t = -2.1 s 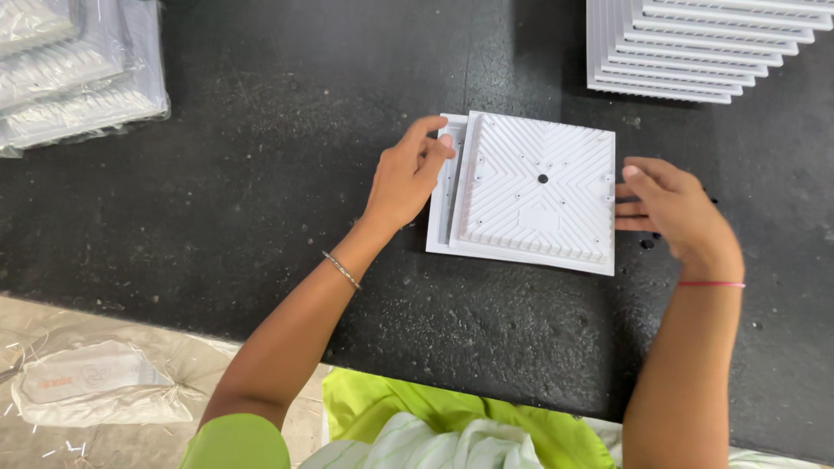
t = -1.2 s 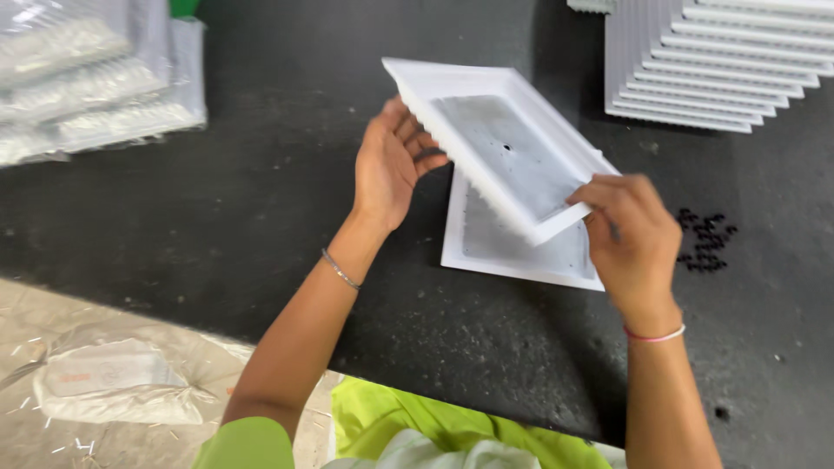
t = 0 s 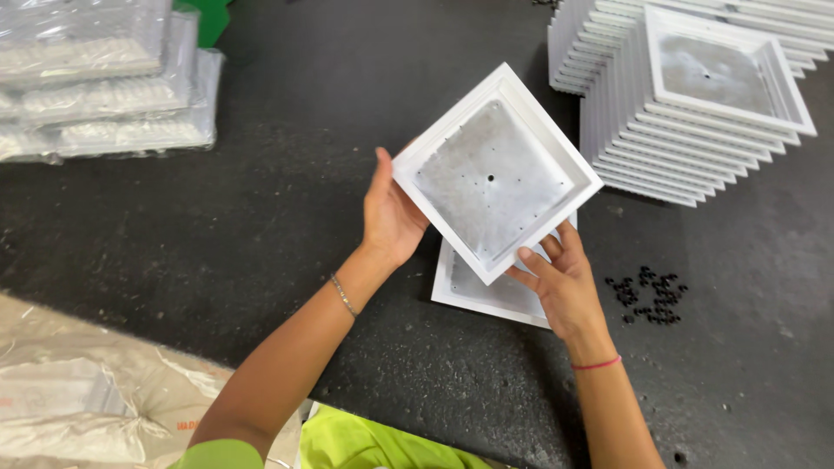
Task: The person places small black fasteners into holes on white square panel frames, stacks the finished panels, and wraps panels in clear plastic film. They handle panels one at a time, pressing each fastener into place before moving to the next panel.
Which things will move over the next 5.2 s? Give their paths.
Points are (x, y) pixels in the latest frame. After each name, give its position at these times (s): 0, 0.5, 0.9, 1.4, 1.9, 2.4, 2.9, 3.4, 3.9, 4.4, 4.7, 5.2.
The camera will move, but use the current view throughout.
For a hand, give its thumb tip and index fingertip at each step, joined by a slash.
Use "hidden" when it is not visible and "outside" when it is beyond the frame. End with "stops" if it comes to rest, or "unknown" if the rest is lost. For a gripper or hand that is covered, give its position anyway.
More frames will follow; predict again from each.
white square panel frame: (495, 175) (484, 165) (512, 150) (539, 182) (538, 179) (521, 146) (593, 134) (805, 53) (797, 66) (787, 74) (810, 100) hidden
left hand: (380, 152)/(430, 141) (345, 140)/(419, 130) (380, 124)/(442, 115) (464, 166)/(481, 155) (459, 178)/(475, 161) (464, 191)/(457, 160) (491, 186)/(495, 148) (459, 165)/(475, 132) (465, 170)/(480, 139) (470, 175)/(482, 155) (473, 193)/(473, 181) (468, 207)/(471, 197)
right hand: (525, 255)/(542, 207) (514, 256)/(539, 200) (548, 238)/(564, 181) (601, 247)/(609, 189) (618, 237)/(605, 203) (572, 244)/(556, 222) (636, 202)/(618, 197) outside/(830, 76) outside/(817, 85) (828, 100)/(818, 128) (724, 197)/(718, 209) (657, 266)/(640, 258)

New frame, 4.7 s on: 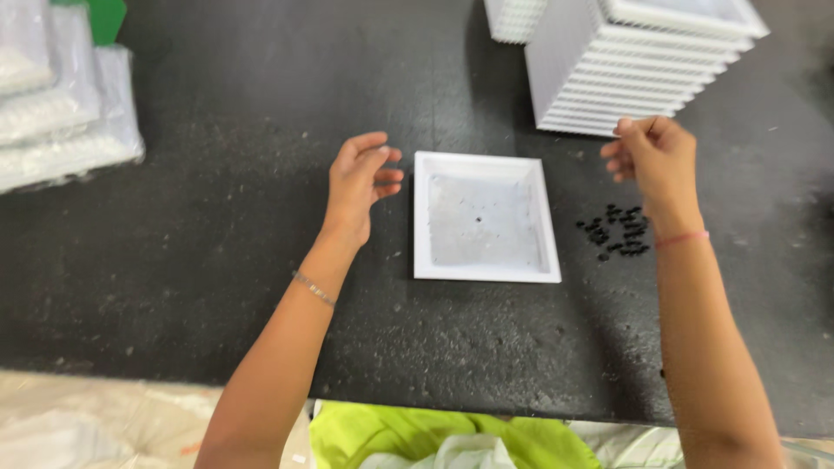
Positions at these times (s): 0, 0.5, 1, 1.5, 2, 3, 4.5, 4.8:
white square panel frame: (482, 218) (482, 218) (484, 198) (491, 177) (489, 179) (475, 192) (488, 198) (460, 218)
left hand: (382, 153)/(382, 140) (384, 169)/(387, 157) (403, 164)/(412, 166) (420, 174)/(420, 141) (413, 167)/(419, 141) (394, 178)/(405, 154) (410, 197)/(417, 178) (400, 195)/(393, 185)
right hand: (625, 122)/(622, 135) (573, 200)/(559, 195) (555, 209)/(539, 196) (563, 207)/(551, 180) (560, 206)/(549, 181) (548, 208)/(537, 188) (559, 195)/(545, 199) (527, 212)/(520, 207)

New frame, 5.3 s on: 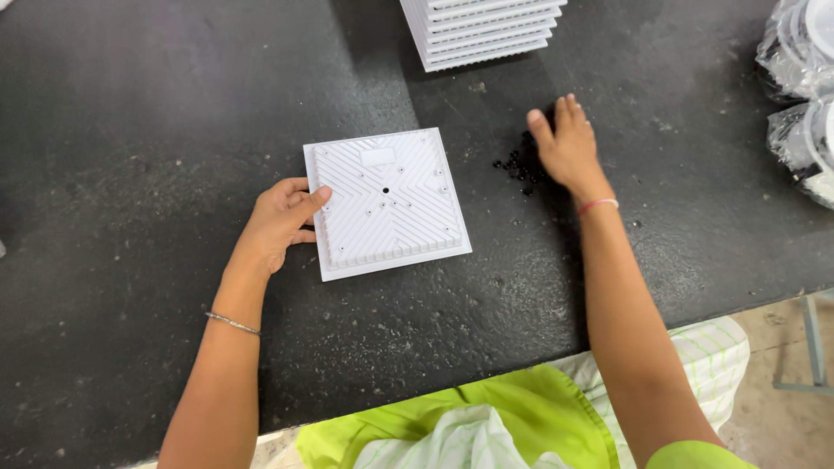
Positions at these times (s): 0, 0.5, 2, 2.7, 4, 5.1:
small black fastener: hidden hidden hidden (525, 143) (389, 176) (385, 175)
left hand: (326, 188)/(323, 185) (327, 187)/(325, 184) (321, 187)/(317, 184) (324, 185)/(321, 183) (337, 174)/(333, 174) (335, 171)/(330, 172)
right hand: (534, 111)/(564, 93) (482, 135)/(505, 98) (525, 148)/(522, 136) (532, 147)/(526, 134) (398, 178)/(384, 166) (404, 176)/(389, 166)

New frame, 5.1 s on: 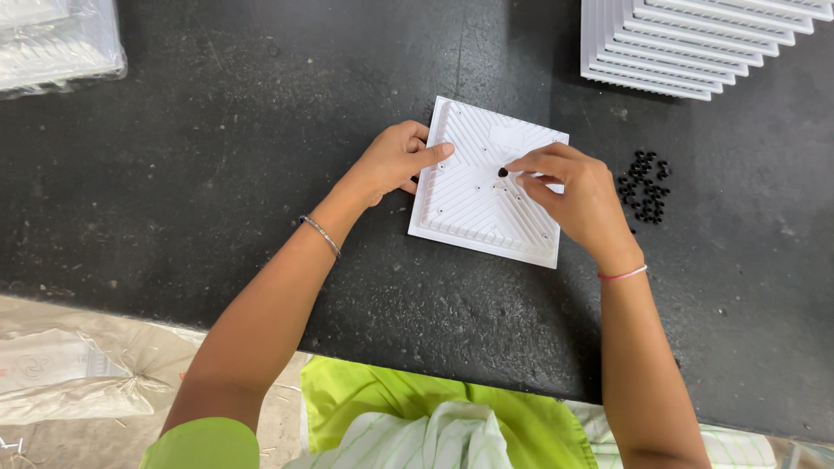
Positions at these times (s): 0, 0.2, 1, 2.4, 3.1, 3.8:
white square panel frame: (491, 181) (491, 181) (493, 178) (504, 139) (479, 104) outside
small black fastener: (503, 172) (501, 172) (503, 170) (504, 149) (477, 107) hidden
left hand: (449, 145)/(436, 142) (449, 145)/(436, 143) (432, 134)/(435, 140) (429, 99)/(442, 76) (327, 53)/(322, 33) (344, 48)/(345, 38)
right hand: (521, 181)/(512, 165) (524, 185)/(506, 167) (542, 184)/(508, 169) (579, 178)/(564, 148) (524, 180)/(496, 156) outside

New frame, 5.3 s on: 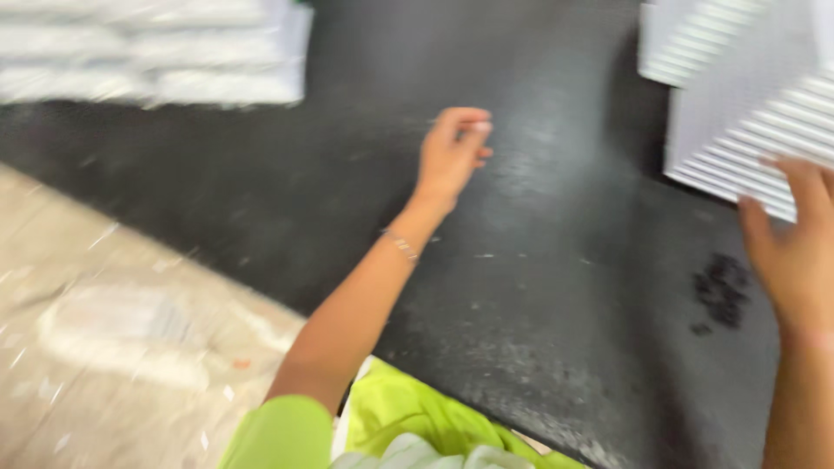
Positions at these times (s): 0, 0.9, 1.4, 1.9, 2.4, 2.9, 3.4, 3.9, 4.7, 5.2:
plastic-wrapped pack of white panels: (202, 13) (202, 13) (202, 13) (202, 13) (202, 13) (210, 2) (207, 6) outside outside outside
plastic-wrapped pack of white panels: (208, 48) (208, 48) (208, 48) (208, 48) (208, 48) (239, 44) stops
plastic-wrapped pack of white panels: (224, 85) (224, 85) (224, 85) (224, 85) (224, 85) (267, 78) (261, 79) stops
left hand: (483, 127)/(483, 120) outside/(124, 10) outside/(109, 11) outside (140, 45)/(130, 76) (179, 55)/(165, 66) outside/(148, 9) outside outside outside
right hand: (754, 204)/(773, 187) (676, 254)/(667, 248) (671, 253)/(659, 247) (668, 253)/(657, 247) (671, 252)/(660, 247) (663, 255)/(649, 249) (662, 253)/(648, 251) stops

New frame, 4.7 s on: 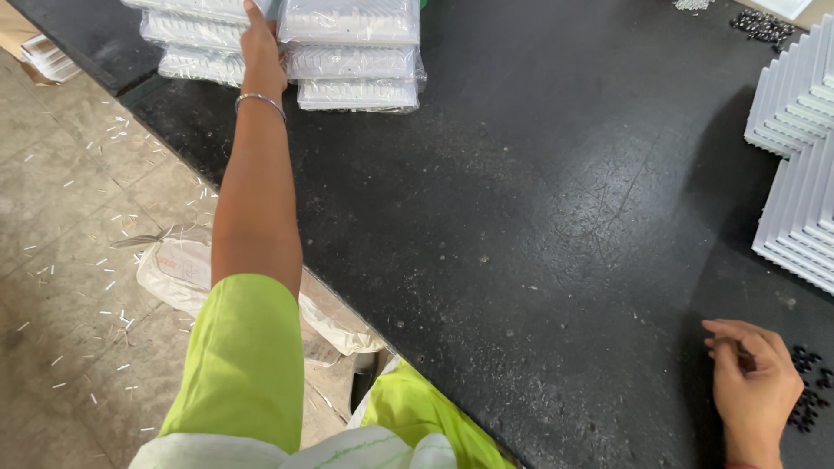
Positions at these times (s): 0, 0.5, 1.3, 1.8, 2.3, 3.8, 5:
plastic-wrapped pack of white panels: (349, 20) (354, 14) (373, 17) (468, 30) (473, 30) (607, 252) (618, 254)
plastic-wrapped pack of white panels: (352, 61) (354, 61) (370, 67) (452, 99) (469, 92) stops
plastic-wrapped pack of white panels: (357, 94) (358, 95) (372, 102) (443, 132) stops
left hand: outside outside outside/(329, 7) (417, 21)/(423, 35) (460, 5)/(420, 24) (548, 232)/(549, 215) (664, 305)/(667, 296)
right hand: (727, 336)/(711, 330) (724, 339)/(710, 332) (715, 338)/(702, 332) (712, 336)/(701, 327) (720, 336)/(709, 323) (704, 323)/(715, 282) (693, 330)/(703, 289)

